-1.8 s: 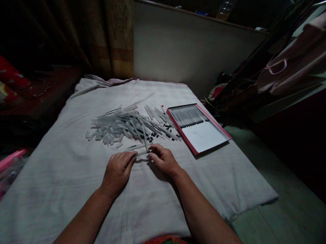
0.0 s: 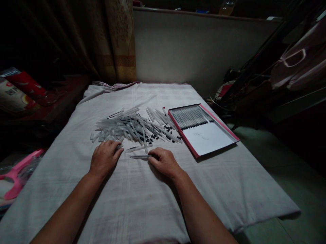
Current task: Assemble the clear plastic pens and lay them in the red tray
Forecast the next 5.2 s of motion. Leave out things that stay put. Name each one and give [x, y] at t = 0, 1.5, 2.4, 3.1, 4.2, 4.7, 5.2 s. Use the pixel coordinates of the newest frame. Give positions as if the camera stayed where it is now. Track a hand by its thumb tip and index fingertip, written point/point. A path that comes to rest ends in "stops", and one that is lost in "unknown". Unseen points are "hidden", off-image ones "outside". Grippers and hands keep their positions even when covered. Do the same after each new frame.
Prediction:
clear plastic pen: [141, 157] [137, 157] [136, 156] [201, 121] hidden hidden hidden
clear pen barrel: [145, 141] [145, 141] [145, 141] [145, 141] [145, 141] [145, 141] [139, 149]
left hand: [122, 147]/[120, 145] [124, 152]/[131, 154] [125, 153]/[131, 153] [120, 150]/[126, 148] stops
right hand: [150, 158]/[146, 156] [148, 160]/[144, 159] [145, 159]/[140, 161] [198, 122]/[195, 121] [181, 121]/[179, 120] [148, 141]/[151, 143] [148, 148]/[147, 149]

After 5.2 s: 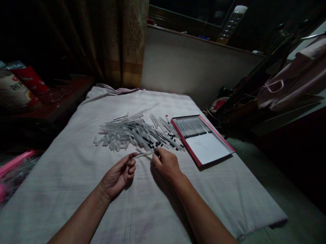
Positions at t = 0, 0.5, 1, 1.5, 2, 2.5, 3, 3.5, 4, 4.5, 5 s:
clear pen barrel: [146, 155] [142, 163] [136, 155] [137, 155] [138, 157] [139, 158] [139, 159] [141, 159] [142, 158] [145, 159] [146, 159]
clear pen with black refill: [143, 155] [143, 155] [143, 155] [143, 155] [143, 155] [143, 155] [143, 155] [143, 155] [152, 155] stops
thin ink refill: hidden hidden hidden [153, 145] [164, 150] [154, 153] hidden hidden hidden hidden hidden
left hand: [132, 158]/[135, 155] [139, 170]/[138, 162] [131, 162]/[134, 157] [132, 162]/[134, 157] [132, 162]/[134, 156] [133, 163]/[136, 157] [133, 163]/[136, 157] [135, 164]/[137, 158] [135, 164]/[138, 158] [137, 166]/[140, 159] [138, 165]/[141, 159]
right hand: [155, 155]/[153, 156] [149, 162]/[147, 162] [154, 149]/[151, 149] [158, 148]/[156, 149] [173, 146]/[171, 146] [162, 150]/[160, 150] [159, 152]/[159, 154] [158, 150]/[156, 151] [158, 156]/[158, 154] [153, 161]/[153, 157] [153, 162]/[152, 158]

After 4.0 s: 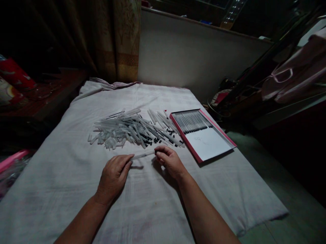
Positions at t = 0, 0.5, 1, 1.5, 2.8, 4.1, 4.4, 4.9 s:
right hand: [155, 154]/[155, 151] [150, 159]/[150, 155] [150, 160]/[150, 156] [150, 160]/[150, 155] [151, 159]/[150, 162] [151, 160]/[149, 159] stops

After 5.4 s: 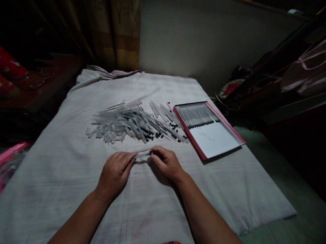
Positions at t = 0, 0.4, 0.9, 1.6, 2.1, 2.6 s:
clear pen barrel: [143, 155] [144, 155] [142, 153] [143, 152] [146, 147] [143, 150]
left hand: [134, 161]/[137, 155] [135, 161]/[137, 154] [134, 159]/[134, 157] [125, 134]/[121, 134] [127, 136]/[125, 136] [126, 144]/[123, 144]

